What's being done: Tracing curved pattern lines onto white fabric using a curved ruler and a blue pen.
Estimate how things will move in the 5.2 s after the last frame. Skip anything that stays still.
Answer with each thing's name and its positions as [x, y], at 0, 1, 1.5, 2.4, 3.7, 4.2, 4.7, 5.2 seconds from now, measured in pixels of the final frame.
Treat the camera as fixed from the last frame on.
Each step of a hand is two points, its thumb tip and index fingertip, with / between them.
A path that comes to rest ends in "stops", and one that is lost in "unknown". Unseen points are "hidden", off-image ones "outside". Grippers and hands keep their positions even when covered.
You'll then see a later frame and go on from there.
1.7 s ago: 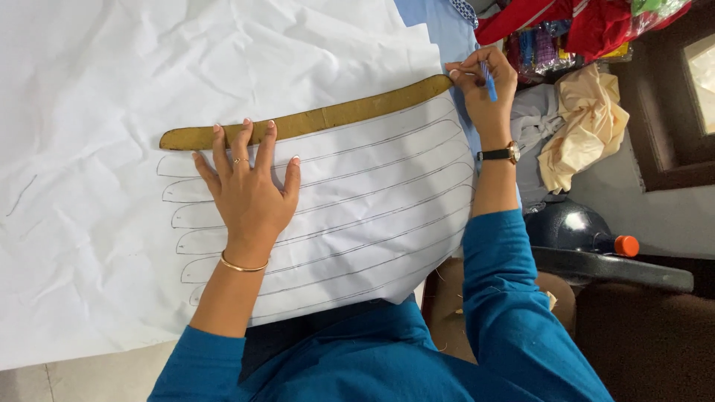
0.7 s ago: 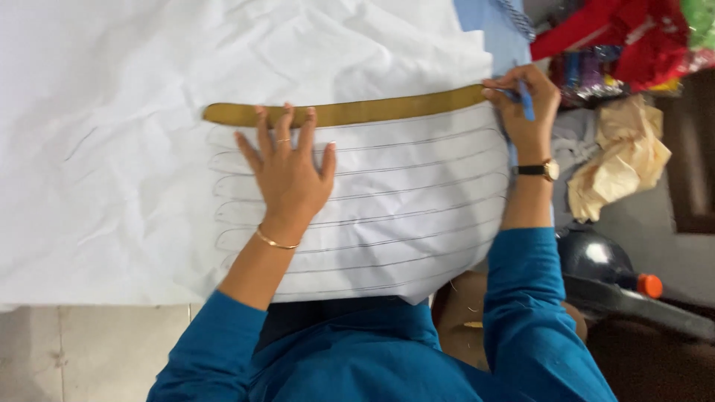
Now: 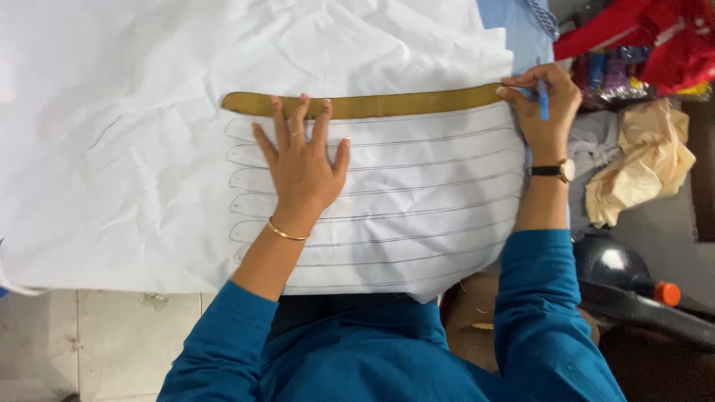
left hand: [346, 140]/[330, 105] [346, 139]/[329, 109] [346, 140]/[344, 111] [344, 139]/[345, 113] [391, 152]/[377, 108] stops
right hand: [498, 84]/[521, 86] [496, 86]/[520, 89] [498, 87]/[518, 90] [498, 89]/[520, 89] [499, 88]/[520, 93] [500, 89]/[520, 92] [500, 88]/[520, 90] [513, 81]/[524, 83]

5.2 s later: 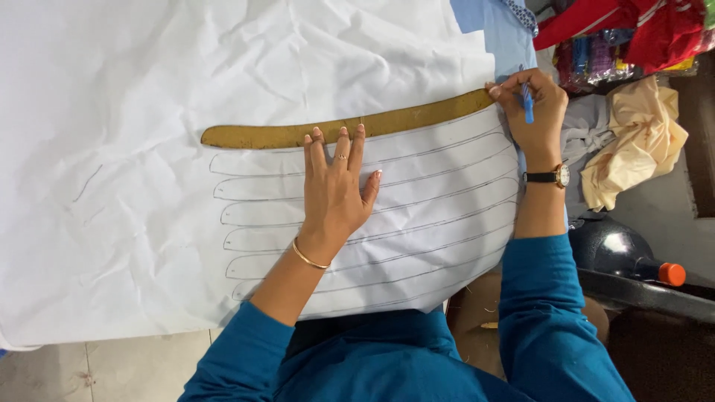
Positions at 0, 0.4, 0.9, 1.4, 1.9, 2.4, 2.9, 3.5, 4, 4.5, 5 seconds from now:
blue pen: [526, 97] [506, 65] [414, 73] [402, 83] [356, 92] [283, 80] [223, 96] [199, 107] [194, 107] stops
left hand: [378, 169]/[360, 125] [377, 167]/[359, 125] [377, 171]/[359, 129] [376, 172]/[358, 129] [374, 171]/[357, 133] stops
right hand: [497, 86]/[508, 88] [475, 63]/[468, 66] [390, 75]/[396, 85] [376, 87]/[385, 96] [345, 103]/[354, 101] [272, 98]/[282, 101] [201, 113]/[203, 126] [180, 133]/[199, 146] [179, 134]/[206, 150] [179, 131]/[198, 140] [178, 128]/[196, 137]

